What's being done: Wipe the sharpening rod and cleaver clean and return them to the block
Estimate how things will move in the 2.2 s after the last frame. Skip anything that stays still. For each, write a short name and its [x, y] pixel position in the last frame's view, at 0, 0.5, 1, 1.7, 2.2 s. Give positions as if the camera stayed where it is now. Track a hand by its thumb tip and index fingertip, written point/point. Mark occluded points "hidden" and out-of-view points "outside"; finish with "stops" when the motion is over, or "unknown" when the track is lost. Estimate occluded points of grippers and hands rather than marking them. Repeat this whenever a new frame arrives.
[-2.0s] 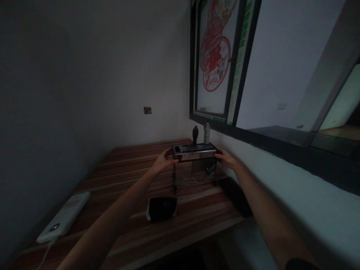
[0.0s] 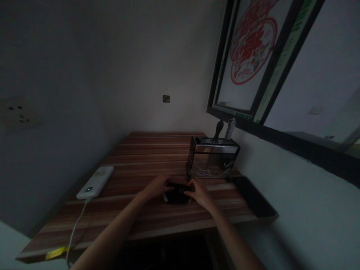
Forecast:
folded black cloth: [177, 194] [203, 191] [217, 192] stops
left hand: [172, 188]/[172, 184] [194, 187]/[196, 181] [209, 190]/[215, 185] [207, 189]/[211, 187] [171, 161]/[174, 162]
right hand: [186, 192]/[189, 187] [210, 182]/[210, 178] [222, 182]/[221, 176] [222, 182]/[218, 180] [178, 158]/[175, 165]

